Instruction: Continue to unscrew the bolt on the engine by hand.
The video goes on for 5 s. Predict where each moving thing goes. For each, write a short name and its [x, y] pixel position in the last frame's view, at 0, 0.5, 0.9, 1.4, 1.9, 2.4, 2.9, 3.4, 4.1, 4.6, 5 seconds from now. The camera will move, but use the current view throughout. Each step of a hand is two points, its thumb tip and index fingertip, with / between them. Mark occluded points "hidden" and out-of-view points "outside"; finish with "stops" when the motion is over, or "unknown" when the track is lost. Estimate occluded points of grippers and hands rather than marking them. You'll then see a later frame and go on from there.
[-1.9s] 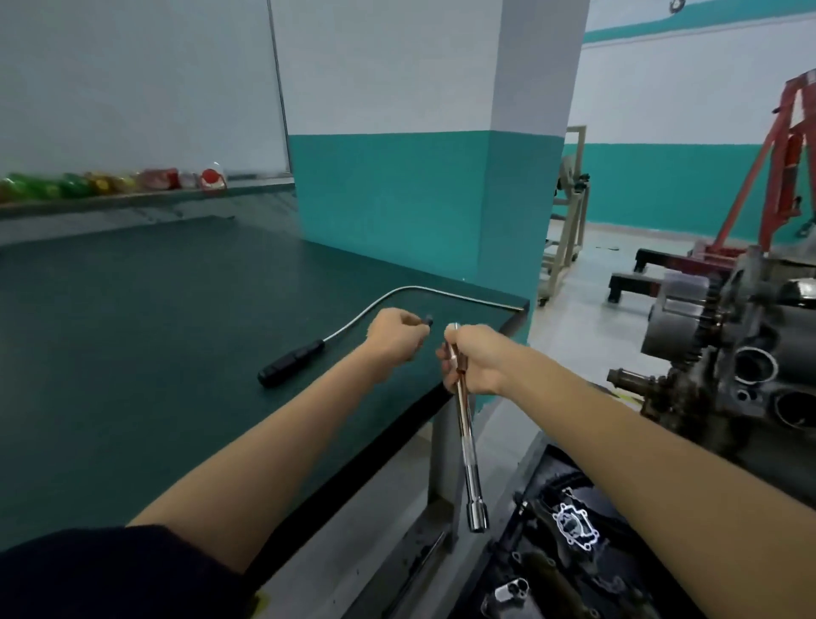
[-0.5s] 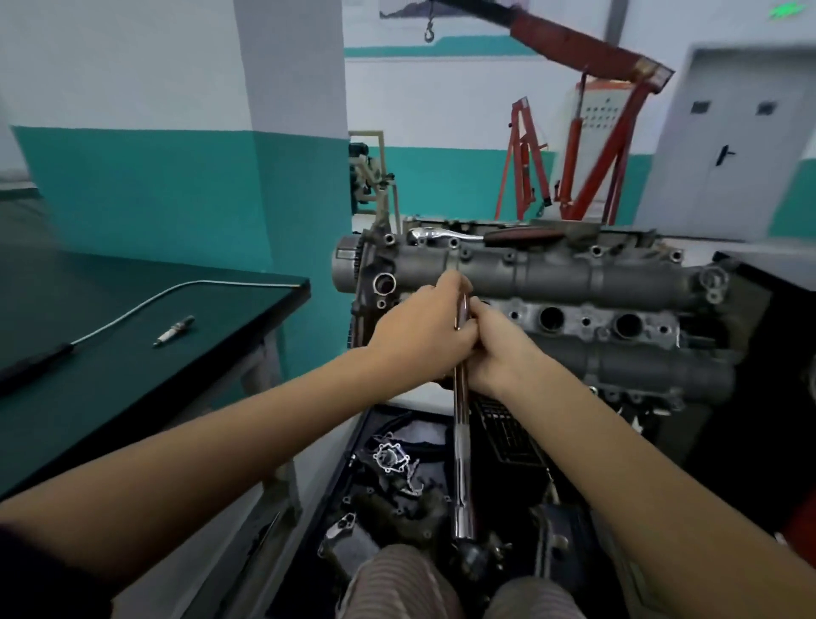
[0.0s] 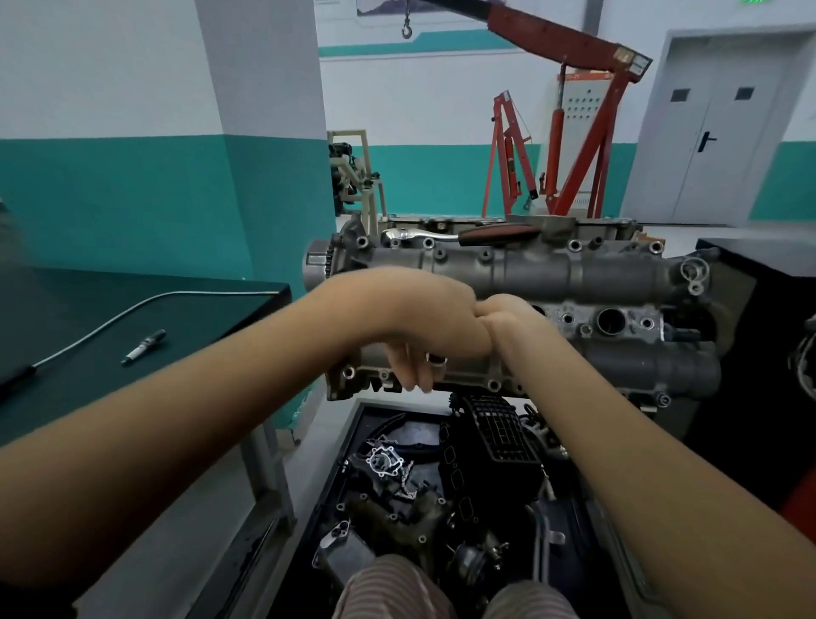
long chrome socket extension: [448, 375] [458, 332] [464, 301] [467, 296] [463, 297] [458, 292] [456, 299] [462, 288] [459, 294] stops
left hand: [473, 332]/[451, 336] [468, 261]/[466, 262] [464, 311]/[479, 283] [473, 308]/[473, 295] [467, 310]/[476, 281] [464, 311]/[463, 301] [473, 310]/[445, 310] [474, 302]/[455, 300] [479, 303]/[451, 307] [476, 301]/[446, 307] [468, 303]/[449, 302]

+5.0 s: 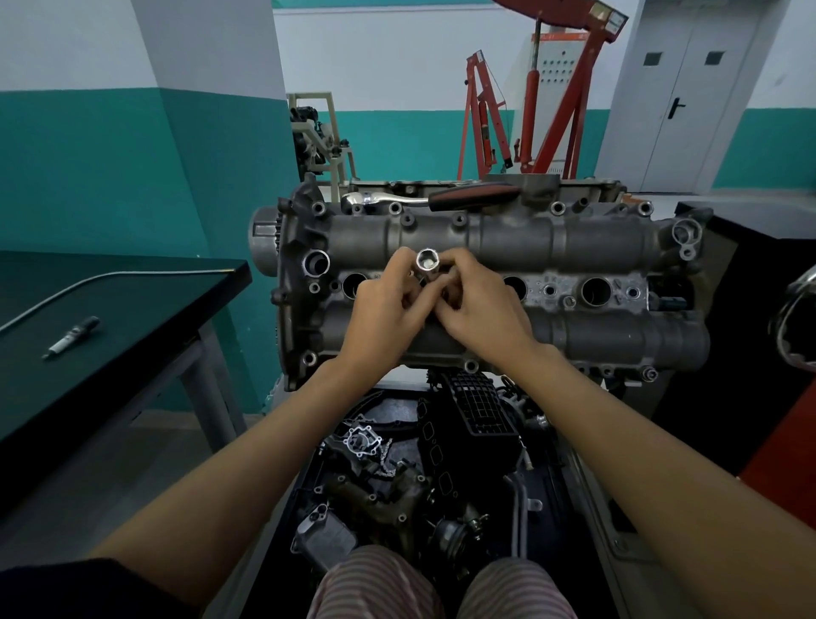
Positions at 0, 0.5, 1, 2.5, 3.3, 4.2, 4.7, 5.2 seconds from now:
right hand: [429, 290]/[431, 267] [429, 291]/[427, 266] [427, 290]/[423, 262] [427, 290]/[437, 275] [434, 283]/[428, 268] [439, 286]/[435, 276] [439, 290]/[438, 282] [435, 289]/[448, 286]

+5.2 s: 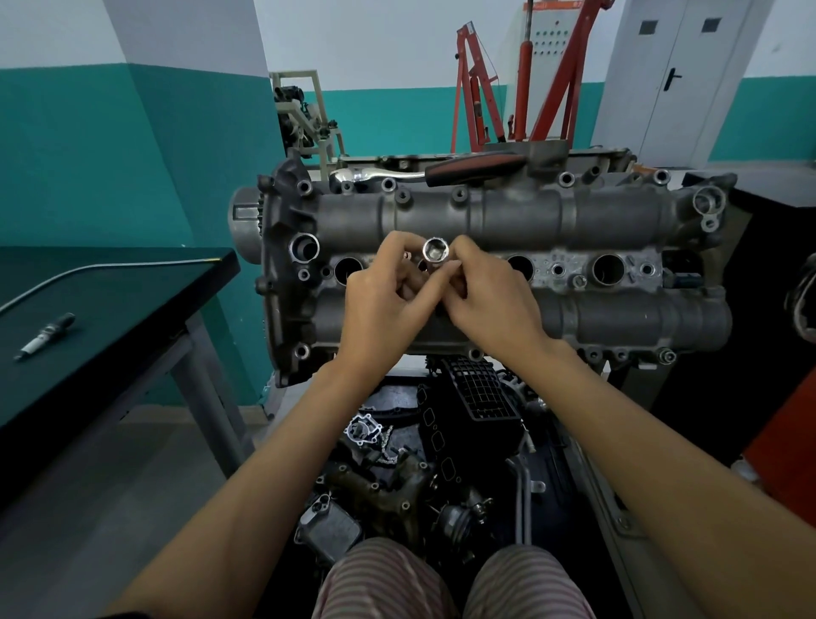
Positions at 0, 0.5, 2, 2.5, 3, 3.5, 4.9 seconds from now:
long chrome socket extension: [435, 253] [432, 251] [421, 241] [419, 240] [430, 237] [424, 242] [422, 250]
right hand: [434, 272]/[449, 268] [428, 274]/[441, 266] [428, 275]/[426, 245] [432, 272]/[420, 245] [435, 270]/[423, 250] [435, 270]/[432, 262] [433, 274]/[429, 265]

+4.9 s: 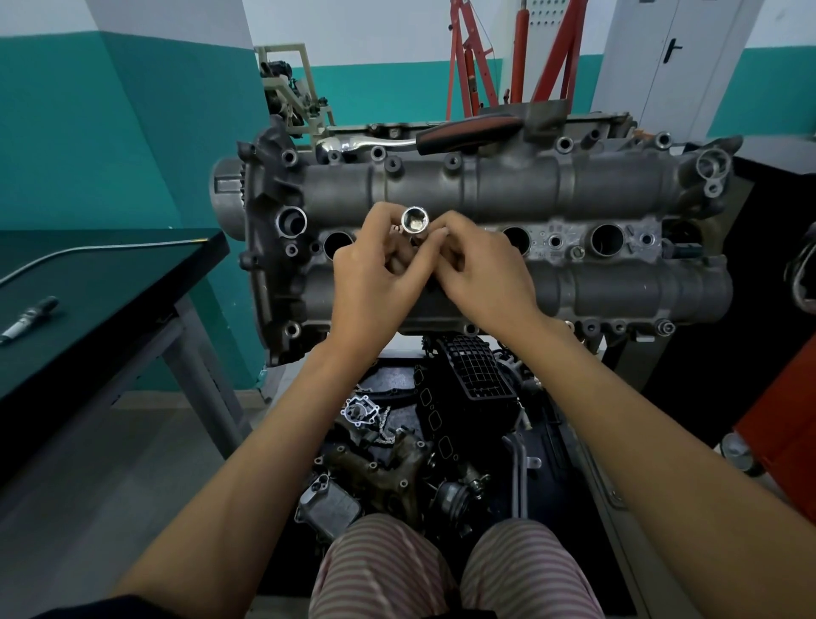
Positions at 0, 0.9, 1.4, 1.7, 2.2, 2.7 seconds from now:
long chrome socket extension: [414, 222] [415, 218] [424, 217] [430, 207] [424, 212] [420, 231]
left hand: [435, 230]/[413, 231] [435, 220]/[407, 231] [438, 225]/[410, 233] [432, 229]/[416, 231] [433, 230]/[421, 236] [378, 159]/[402, 146]
right hand: [426, 247]/[422, 238] [415, 250]/[421, 214] [416, 249]/[419, 205] [432, 240]/[422, 221] [431, 245]/[417, 232] [430, 261]/[448, 209]

